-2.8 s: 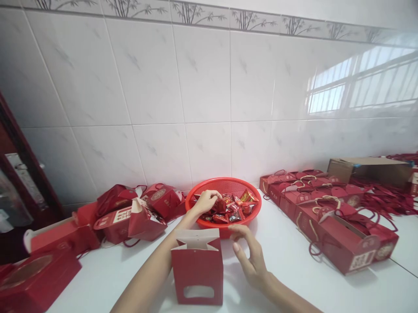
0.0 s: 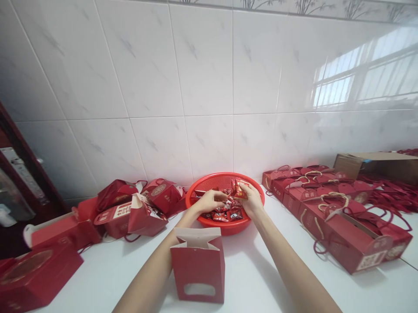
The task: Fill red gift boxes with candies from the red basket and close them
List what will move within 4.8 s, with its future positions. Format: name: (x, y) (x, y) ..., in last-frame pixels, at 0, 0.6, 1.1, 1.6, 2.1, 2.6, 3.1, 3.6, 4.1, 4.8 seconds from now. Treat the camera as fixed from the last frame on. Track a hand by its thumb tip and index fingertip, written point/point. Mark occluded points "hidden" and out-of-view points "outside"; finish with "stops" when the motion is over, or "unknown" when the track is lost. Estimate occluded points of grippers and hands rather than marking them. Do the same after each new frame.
bunch of red and gold candies: (239, 190) (240, 190) (240, 189) (239, 189) (239, 189) (238, 189) (236, 195) (223, 207) (219, 210) (206, 216)
small red candy: hidden hidden hidden hidden hidden (211, 199) (200, 199) (192, 236) hidden hidden
left hand: (227, 205)/(229, 200) (219, 196)/(222, 194) (213, 190)/(220, 189) (210, 194)/(210, 200) (208, 199)/(214, 190) (214, 207)/(213, 205) (202, 197)/(199, 194) (192, 238)/(197, 234) (192, 234)/(199, 232) (194, 252)/(204, 229)
right hand: (237, 182)/(240, 185) (237, 183)/(239, 184) (238, 183)/(240, 183) (238, 184)/(240, 183) (237, 184)/(240, 184) (236, 185)/(238, 184) (233, 188)/(234, 188) (215, 206)/(215, 205) (210, 211)/(209, 211) (199, 216)/(197, 211)

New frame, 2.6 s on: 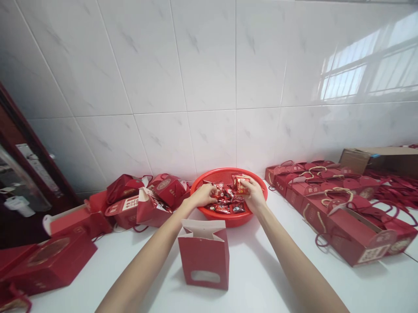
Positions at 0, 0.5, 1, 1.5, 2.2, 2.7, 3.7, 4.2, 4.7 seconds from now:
red gift box with window: (204, 256) (204, 256) (204, 256) (204, 256) (206, 262) (206, 259) (211, 250) (231, 255) (235, 253)
bunch of red and gold candies: (240, 184) (239, 190) (226, 201) (222, 204) (210, 209) (213, 216) (236, 269) stops
small red candy: (214, 194) (203, 193) (196, 228) hidden hidden hidden hidden hidden hidden
left hand: (217, 201)/(216, 199) (205, 191)/(203, 188) (196, 229)/(201, 225) (196, 226)/(203, 224) (199, 243)/(208, 222) (198, 244)/(207, 219) (202, 233)/(210, 217) (220, 231)/(224, 215) (224, 236)/(227, 230)
right hand: (238, 180)/(241, 179) (235, 183)/(237, 182) (218, 200)/(219, 198) (213, 204)/(213, 204) (202, 209)/(201, 204) (206, 209)/(197, 212) (222, 209)/(225, 195) (252, 216)/(243, 225) (249, 224)/(246, 228)

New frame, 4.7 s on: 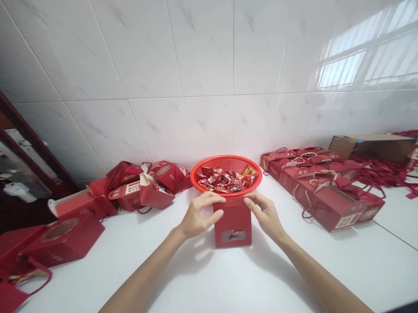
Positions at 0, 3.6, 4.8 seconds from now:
red gift box with window: (233, 222) (349, 171) (349, 171)
red gift box with gold rope handles: (10, 299) (154, 244) (215, 230)
left hand: (222, 209)/(225, 205) (134, 245)/(148, 217) (218, 218)/(225, 197)
right hand: (244, 199)/(242, 203) (220, 288)/(209, 273) (229, 233)/(224, 212)

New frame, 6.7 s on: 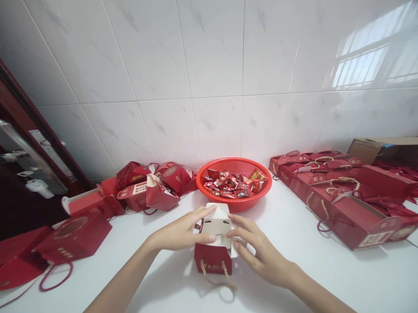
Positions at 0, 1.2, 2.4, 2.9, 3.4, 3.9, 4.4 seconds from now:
red gift box with gold rope handles: (214, 244) (218, 243) (221, 236) stops
red snack packet with gold emblem: hidden hidden hidden hidden (231, 173) (229, 164) (239, 162)
left hand: (216, 239)/(216, 206) (199, 249)/(218, 208) (227, 188)/(230, 183) (236, 196)/(237, 191) (230, 176)/(229, 177) (231, 174)/(229, 170) (228, 173)/(227, 168)
right hand: (236, 244)/(226, 241) (221, 267)/(226, 219) (252, 186)/(249, 183) (245, 164)/(249, 166) (248, 165)/(250, 165) (239, 168)/(240, 164) (242, 165)/(243, 166)

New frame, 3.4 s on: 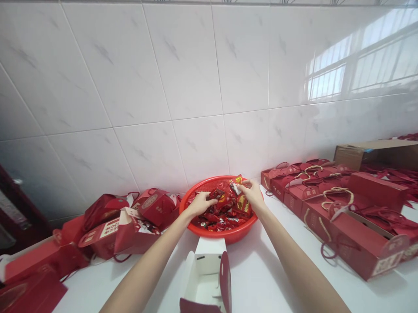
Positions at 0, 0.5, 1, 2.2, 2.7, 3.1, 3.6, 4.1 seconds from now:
gold and red candy packets: (241, 194) (241, 202) (243, 203) (244, 204) (244, 203) (244, 202) (243, 203) (242, 205)
red snack packet with gold emblem: (220, 197) (216, 187) (226, 184) (235, 191) (235, 190) (238, 181) (238, 181) (232, 194)
left hand: (219, 200)/(218, 201) (218, 199)/(217, 193) (215, 197)/(214, 191) (231, 228)/(234, 220) (229, 218)/(231, 220) (222, 200)/(225, 198) (209, 190)/(211, 185) (208, 189)/(212, 187)
right hand: (237, 185)/(239, 184) (226, 191)/(228, 186) (230, 187)/(230, 188) (235, 181)/(235, 182) (236, 180)/(236, 183) (238, 182)/(242, 182) (239, 183)/(244, 180) (230, 187)/(232, 187)

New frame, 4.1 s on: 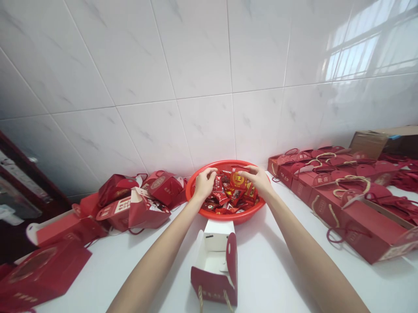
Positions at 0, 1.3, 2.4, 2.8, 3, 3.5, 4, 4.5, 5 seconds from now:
red snack packet with gold emblem: (240, 178) (244, 178) (245, 176) (241, 179) (242, 185) (243, 190) (245, 197) stops
small black and white patterned candy: hidden hidden hidden hidden hidden (222, 183) (229, 179) (236, 171) (236, 171)
left hand: (214, 173)/(219, 171) (231, 213)/(236, 208) (222, 178)/(223, 172) (218, 176)/(219, 167) (221, 178)/(221, 171) (226, 174)/(227, 164) (225, 173)/(225, 164) (228, 207)/(233, 211) (227, 214)/(226, 212)
right hand: (237, 171)/(239, 171) (243, 166)/(244, 168) (242, 172)/(243, 167) (237, 176)/(237, 171) (237, 176)/(240, 166) (225, 186)/(228, 191) (231, 181)/(237, 179) (239, 173)/(237, 171) (239, 173)/(237, 171)

